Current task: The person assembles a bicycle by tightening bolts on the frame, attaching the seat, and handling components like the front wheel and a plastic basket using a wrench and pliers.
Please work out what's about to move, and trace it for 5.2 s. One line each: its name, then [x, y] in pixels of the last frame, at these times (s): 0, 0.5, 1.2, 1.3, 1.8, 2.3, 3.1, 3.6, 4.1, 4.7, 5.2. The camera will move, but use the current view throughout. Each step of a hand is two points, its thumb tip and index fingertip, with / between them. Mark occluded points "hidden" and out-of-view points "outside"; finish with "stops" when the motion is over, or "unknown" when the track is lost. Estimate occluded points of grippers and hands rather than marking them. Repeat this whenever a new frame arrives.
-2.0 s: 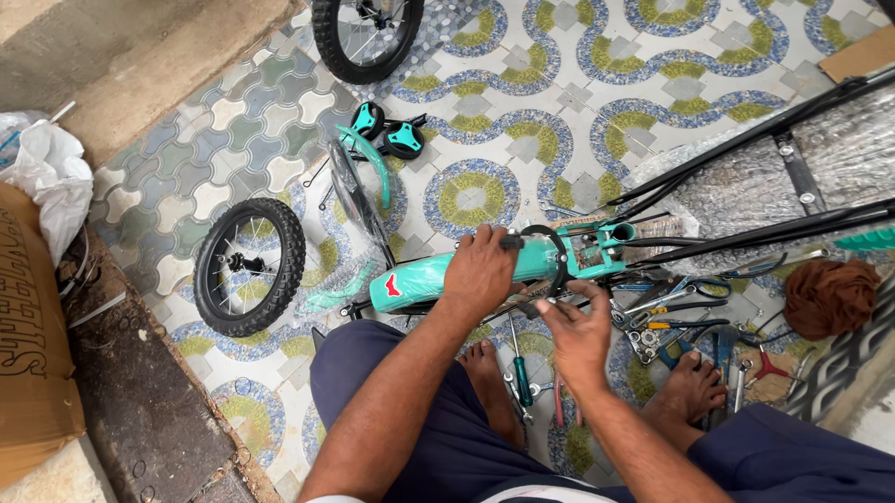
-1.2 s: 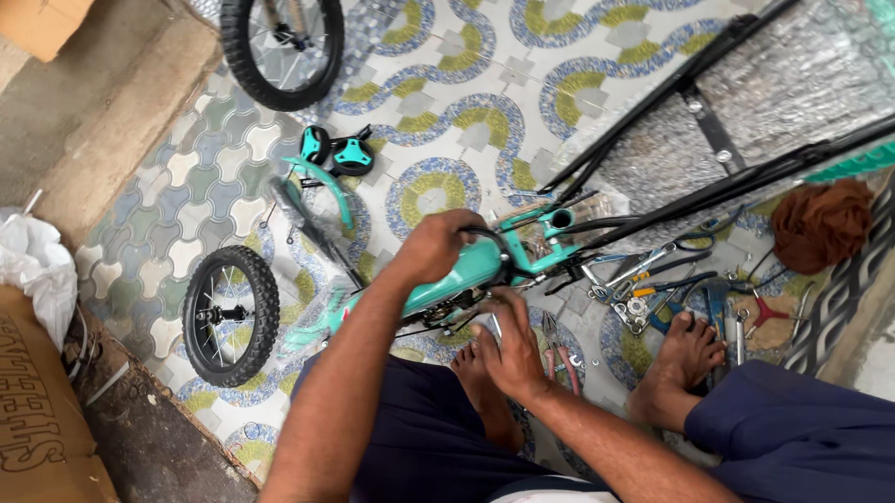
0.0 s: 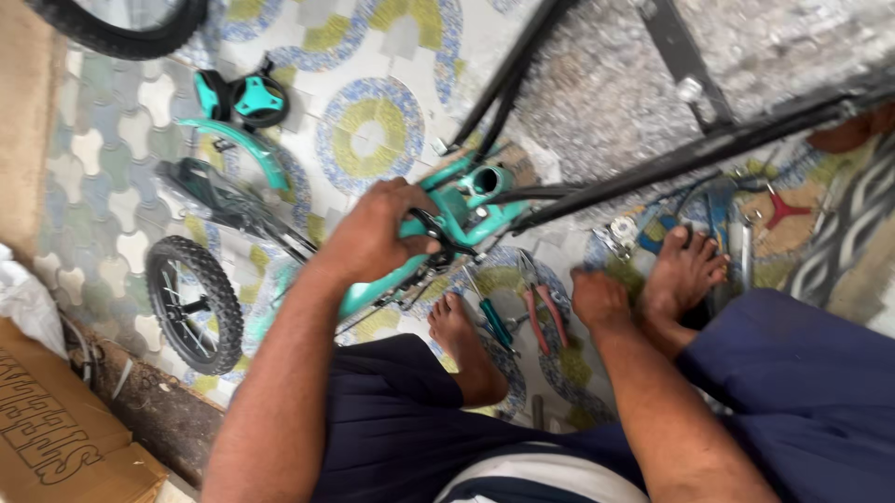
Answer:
black brake caliper: [436, 235] [424, 225] [427, 231] [427, 232] [426, 229] [429, 236] [426, 235] [427, 231] [418, 222] stops
left hand: [433, 253]/[432, 215] [428, 245]/[423, 208] [431, 251]/[422, 215] [431, 252]/[418, 213] [430, 252]/[418, 215] [431, 251]/[422, 215] [428, 250]/[421, 216] [427, 245]/[423, 211] [422, 241]/[414, 205] [418, 233]/[411, 212] [415, 212]/[401, 203]
right hand: [581, 301]/[583, 292] [484, 283]/[480, 278] [450, 226]/[444, 205] [444, 231]/[439, 210] [447, 222]/[440, 202] [447, 220]/[446, 205] [444, 224]/[440, 213] [442, 221]/[441, 208] [428, 268]/[446, 236] [427, 249]/[449, 248] [428, 249]/[445, 242]

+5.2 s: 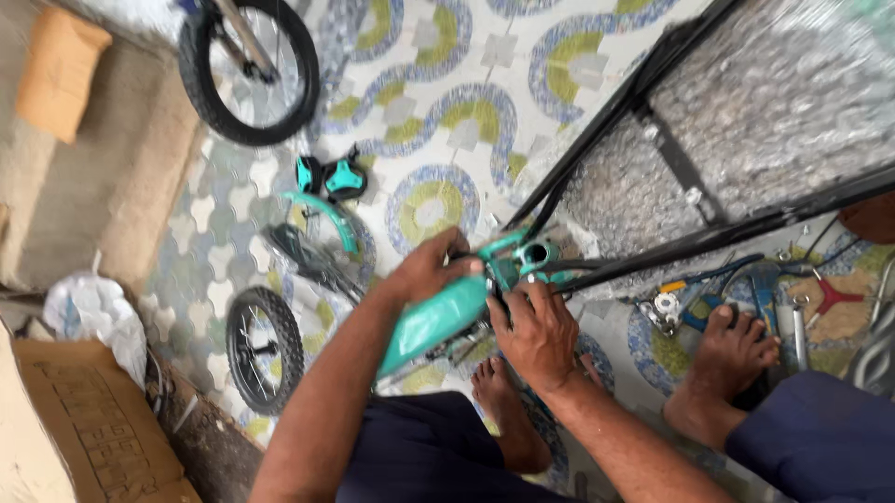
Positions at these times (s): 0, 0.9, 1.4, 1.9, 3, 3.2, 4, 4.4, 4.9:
black brake caliper: [487, 275] [487, 280] [490, 289] [499, 295] [497, 286] stops
left hand: [482, 270]/[469, 261] [485, 293]/[469, 265] [497, 325]/[473, 260] [502, 348]/[475, 254] [503, 340]/[481, 242] [503, 336]/[481, 241] stops
right hand: [491, 302]/[507, 296] [499, 319]/[506, 239] [517, 353]/[506, 307] [615, 383]/[616, 386] [516, 272]/[517, 257] [511, 276]/[513, 260] [513, 272]/[506, 261] [505, 276]/[502, 263] [495, 283]/[499, 276]

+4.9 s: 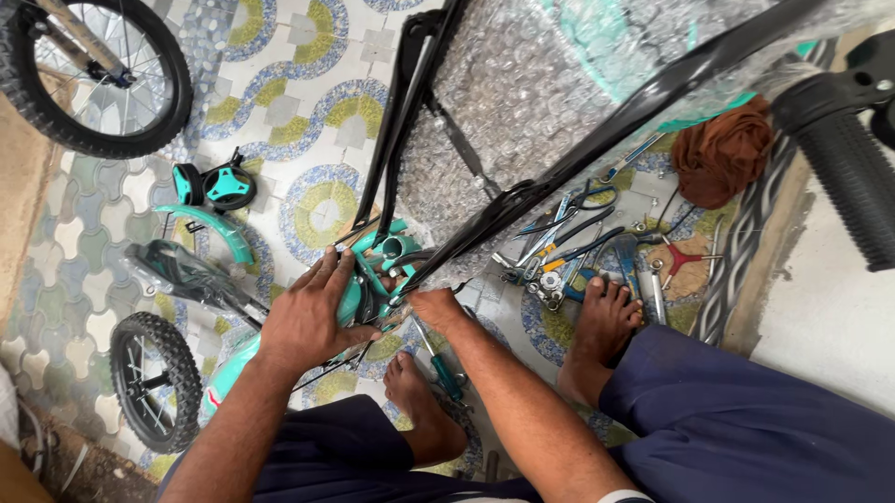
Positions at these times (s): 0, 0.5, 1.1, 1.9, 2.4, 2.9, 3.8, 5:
right hand: [390, 288]/[397, 280] [403, 273]/[399, 262] [406, 277]/[410, 249] [418, 270]/[418, 275] [414, 266]/[406, 265] [401, 281]/[398, 267] [389, 277]/[388, 269] [389, 275]/[387, 270]

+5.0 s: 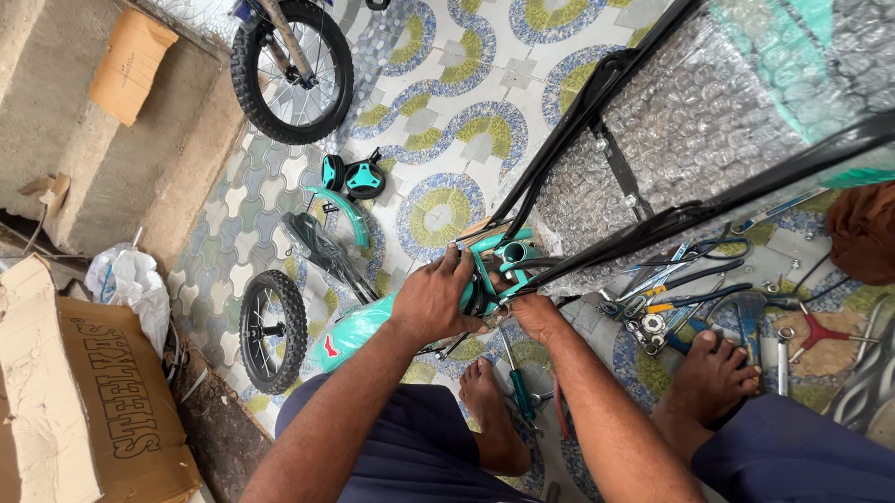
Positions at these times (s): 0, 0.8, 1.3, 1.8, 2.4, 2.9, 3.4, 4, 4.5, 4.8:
left hand: [483, 337]/[462, 250] [481, 333]/[471, 254] [479, 335]/[478, 260] [476, 338]/[476, 262] [483, 337]/[477, 261] [481, 333]/[477, 261] [478, 336]/[476, 261] [471, 336]/[466, 251] [452, 345]/[471, 253] [458, 333]/[472, 254]
right hand: [493, 279]/[488, 274] [564, 286]/[566, 284] [669, 251]/[659, 256] [646, 251]/[656, 256] [635, 269]/[637, 274] [607, 271]/[606, 263] [591, 288]/[600, 267] [507, 285]/[503, 285] [497, 285]/[492, 279] [498, 284]/[494, 281]

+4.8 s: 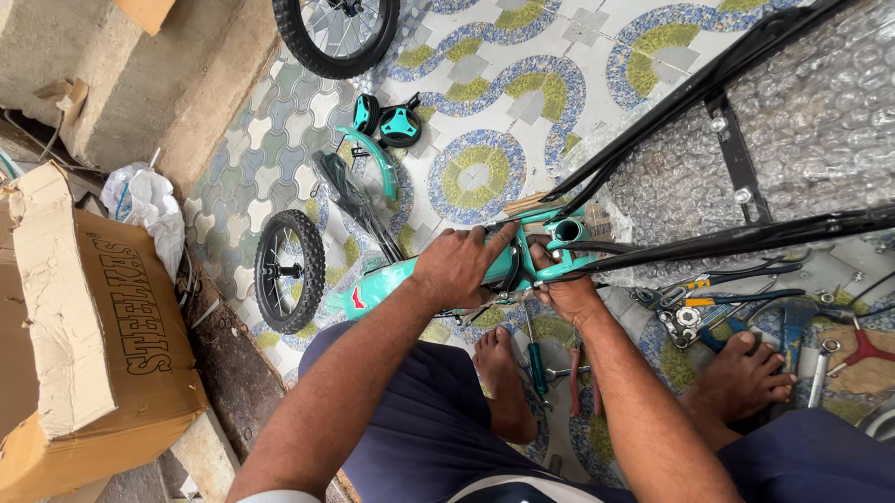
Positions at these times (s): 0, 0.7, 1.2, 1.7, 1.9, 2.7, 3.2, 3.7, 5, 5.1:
small silver wrench: [565, 372] [565, 372] hidden hidden hidden [549, 276] [540, 285] [522, 288] [528, 286] [530, 287]
left hand: [490, 297]/[514, 216] [484, 309]/[505, 223] [507, 287]/[502, 228] [505, 256]/[512, 214] stops
right hand: [533, 251]/[527, 247] [550, 270]/[543, 266] [542, 413]/[533, 401] [540, 389]/[544, 391] [540, 394]/[544, 392] [549, 289]/[548, 282] [554, 290]/[552, 305] [523, 292]/[525, 296] [543, 283]/[540, 281] [547, 283]/[543, 285]

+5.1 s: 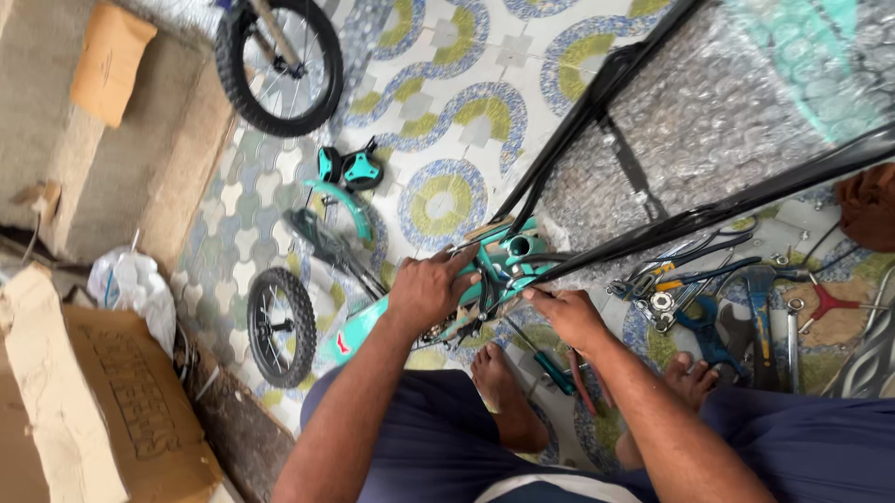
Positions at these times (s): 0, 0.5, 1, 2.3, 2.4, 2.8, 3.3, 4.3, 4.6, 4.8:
left hand: [476, 275]/[475, 240] [479, 328]/[466, 241] [478, 325]/[470, 240] [471, 328]/[465, 245] [468, 329]/[464, 244] [470, 327]/[442, 245] [463, 315]/[453, 237] [452, 300]/[472, 243] [467, 310]/[476, 240] [458, 306]/[474, 239]
right hand: [529, 293]/[527, 295] [520, 297]/[519, 303] [496, 310]/[501, 314] [537, 292]/[533, 296] [536, 292]/[536, 305] [531, 298]/[528, 293] [520, 302]/[517, 304] [518, 300]/[523, 312] [523, 305]/[522, 310] [513, 302]/[513, 309]

